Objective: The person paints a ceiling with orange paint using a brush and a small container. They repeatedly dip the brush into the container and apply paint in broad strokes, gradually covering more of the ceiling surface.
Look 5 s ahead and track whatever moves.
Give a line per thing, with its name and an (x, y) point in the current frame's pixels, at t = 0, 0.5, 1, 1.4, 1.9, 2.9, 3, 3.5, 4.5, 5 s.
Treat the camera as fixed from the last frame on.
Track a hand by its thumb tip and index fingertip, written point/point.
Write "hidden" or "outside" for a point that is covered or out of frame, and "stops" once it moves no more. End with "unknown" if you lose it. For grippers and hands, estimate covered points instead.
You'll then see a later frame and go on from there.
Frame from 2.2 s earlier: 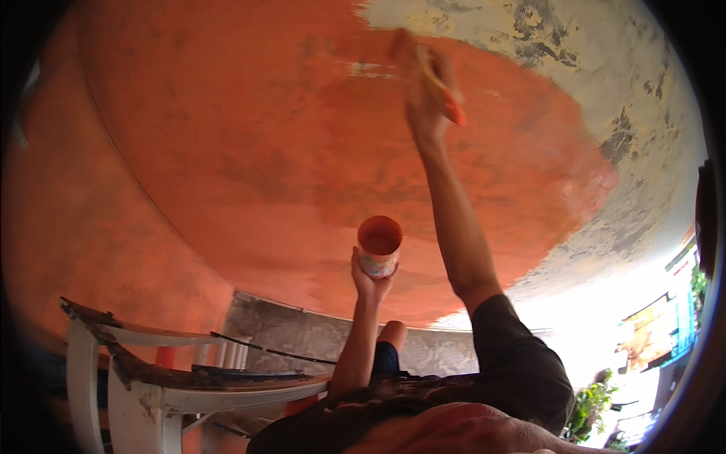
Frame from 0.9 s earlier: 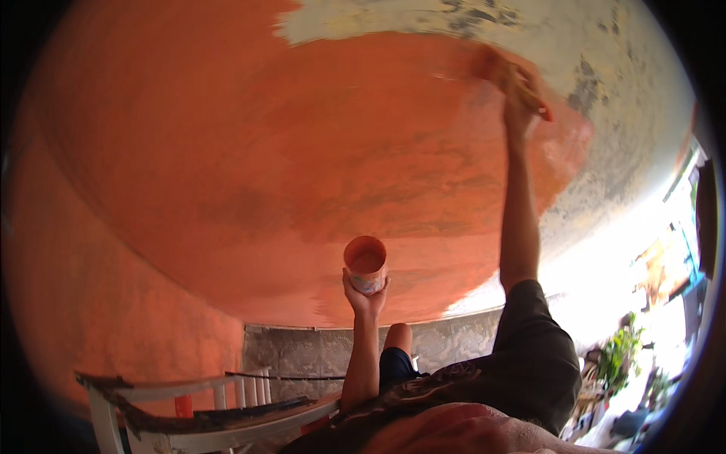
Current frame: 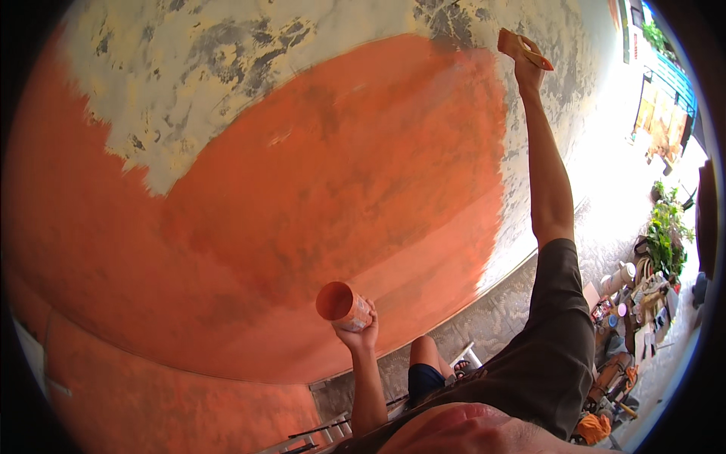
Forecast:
small orange paint container: (343, 306) (351, 295) (349, 306) (354, 298) (347, 304) (347, 333) (348, 330) (337, 323) (359, 313) (348, 320)
wooden paintbrush with orange tip: (523, 50) (449, 50) (436, 59) (516, 42) (318, 124) (386, 108) (409, 105) (256, 178) (304, 160) (203, 223)
left hand: (328, 313)/(350, 295) (340, 300)/(363, 285) (338, 308)/(361, 293) (347, 304)/(364, 290) (340, 310)/(360, 295) (334, 341)/(351, 322) (335, 338)/(351, 319) (322, 334)/(335, 316) (339, 329)/(350, 313) (332, 334)/(342, 317)
right hand: (518, 43)/(517, 35) (450, 51)/(452, 48) (426, 61)/(421, 50) (497, 40)/(498, 30) (320, 123)/(308, 112) (372, 104)/(368, 97) (393, 103)/(388, 85) (257, 199)/(240, 189) (285, 157)/(279, 139) (204, 226)/(189, 215)

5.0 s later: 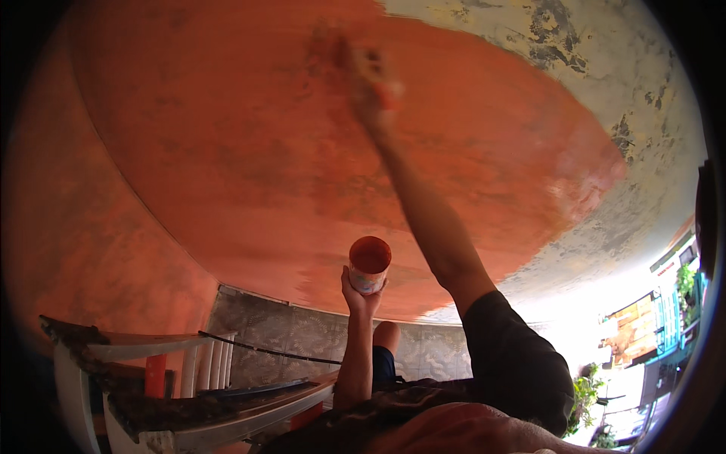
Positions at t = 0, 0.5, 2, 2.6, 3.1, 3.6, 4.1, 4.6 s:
small orange paint container: (369, 264) (373, 263) (393, 267) (389, 271) (377, 286) (393, 288) (417, 296) (428, 305)
wooden paintbrush with orange tip: (364, 70) (431, 75) (620, 197) (586, 161) (556, 302) (471, 350) (512, 285) (504, 303)
left hand: (344, 267)/(363, 257) (350, 265)/(370, 256) (389, 261)/(411, 259) (381, 270)/(403, 267) (365, 281)/(389, 275) (373, 282)/(401, 279) (394, 288)/(414, 287) (403, 290)/(424, 287)
right hand: (360, 72)/(361, 50) (429, 84)/(443, 57) (627, 193)/(627, 189) (599, 167)/(595, 155) (560, 296)/(557, 291) (477, 346)/(473, 343) (527, 287)/(516, 289) (519, 296)/(509, 292)

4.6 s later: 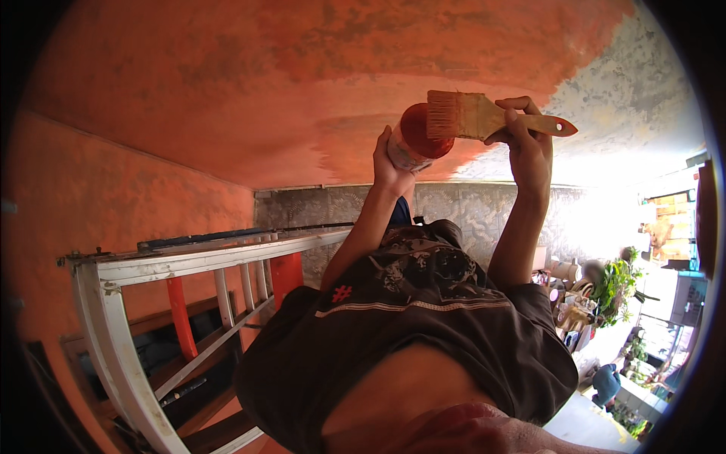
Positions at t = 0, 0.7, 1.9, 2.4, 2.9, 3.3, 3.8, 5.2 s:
small orange paint container: (419, 138) (415, 140) (414, 147) (424, 136) (428, 122) (430, 121) (423, 130) (407, 136)
wooden paintbrush with orange tip: (493, 118) (487, 131) (445, 125) (469, 134) (484, 126) (487, 124) (478, 122) (454, 130)
right hand: (509, 108)/(499, 106) (480, 119)/(488, 122) (427, 135)/(445, 129) (454, 133)/(458, 122) (462, 123)/(468, 116) (465, 117)/(471, 113) (472, 112)/(472, 118) (473, 126)/(463, 120)

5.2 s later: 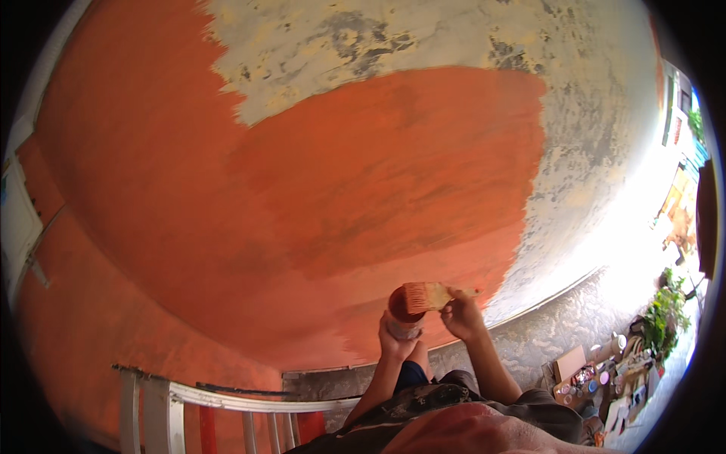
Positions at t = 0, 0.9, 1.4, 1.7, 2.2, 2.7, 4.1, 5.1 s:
small orange paint container: (405, 312) (387, 304) (361, 303) (359, 305) (354, 303) (352, 304) (361, 305) (374, 304)
wooden paintbrush with orange tip: (438, 296) (427, 228) (408, 77) (365, 68) (503, 60) (319, 100) (312, 83) (340, 71)
left hand: (383, 312)/(404, 304) (367, 307)/(391, 295) (344, 309)/(365, 294) (342, 310)/(364, 295) (341, 308)/(362, 295) (335, 309)/(355, 296) (336, 316)/(349, 300) (347, 313)/(363, 298)
right hand: (452, 287)/(443, 286) (441, 221)/(429, 207) (404, 72)/(398, 67) (354, 69)/(356, 58) (494, 53)/(496, 49) (323, 106)/(322, 82) (305, 88)/(309, 77) (316, 73)/(331, 65)

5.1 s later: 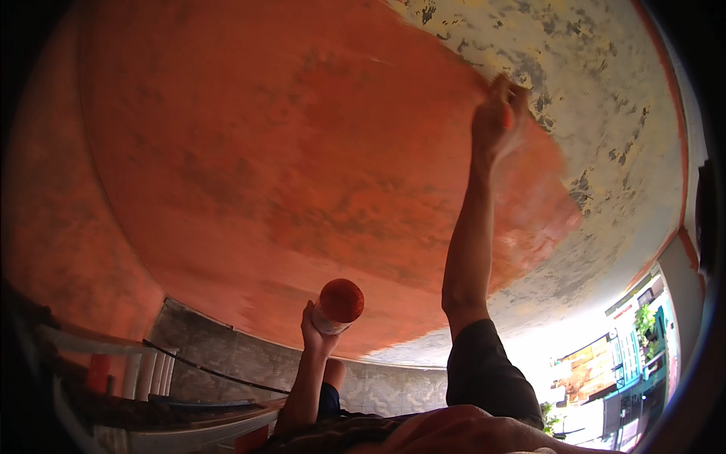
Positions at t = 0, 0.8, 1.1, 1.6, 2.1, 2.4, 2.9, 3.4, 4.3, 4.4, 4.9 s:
small orange paint container: (338, 306) (329, 315) (334, 307) (338, 310) (330, 309) (332, 313) (332, 311) (333, 310) (340, 310) (325, 318) (325, 315)
wooden paintbrush with orange tip: (505, 99) (579, 192) (577, 195) (588, 209) (574, 183) (598, 215) (590, 219) (589, 221) (601, 233) (595, 235) (577, 207)
left hand: (306, 301)/(326, 294) (312, 309)/(335, 306) (318, 303)/(342, 302) (331, 306)/(354, 305) (321, 305)/(343, 305) stops
right hand: (488, 79)/(500, 85) (577, 181)/(578, 180) (568, 189)/(576, 177) (586, 207)/(592, 202) (573, 178)/(579, 171) (600, 198)/(605, 194) (594, 215)/(591, 206) (593, 217)/(591, 213) (590, 213)/(589, 210) (598, 215)/(597, 214) (592, 207)/(593, 205)

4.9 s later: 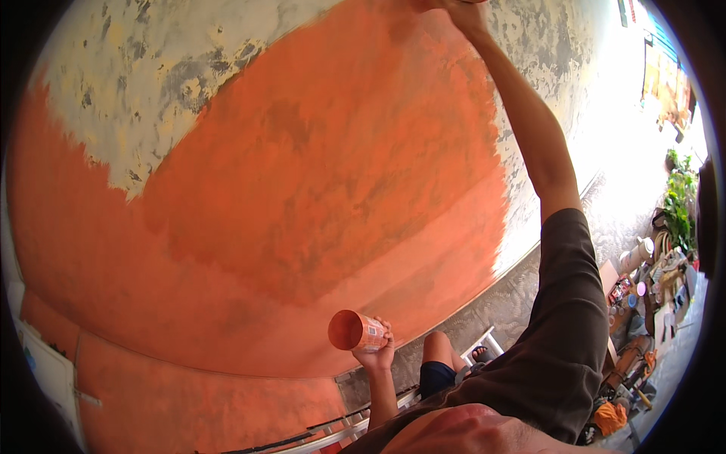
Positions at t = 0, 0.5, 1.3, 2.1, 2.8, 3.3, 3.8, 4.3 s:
small orange paint container: (357, 331) (355, 334) (356, 335) (354, 343) (346, 341) (354, 282) (373, 252) (343, 297)
wooden paintbrush with orange tip: (437, 3) (400, 3) (395, 2) outside outside outside outside (258, 117)
left hand: (351, 329)/(370, 314) (349, 334)/(368, 318) (350, 339)/(366, 323) (349, 344)/(366, 327) (344, 340)/(359, 323) (348, 280)/(368, 264) (360, 256)/(384, 238) (330, 307)/(348, 285)
right hand: outside outside outside outside outside outside outside (265, 117)/(239, 96)

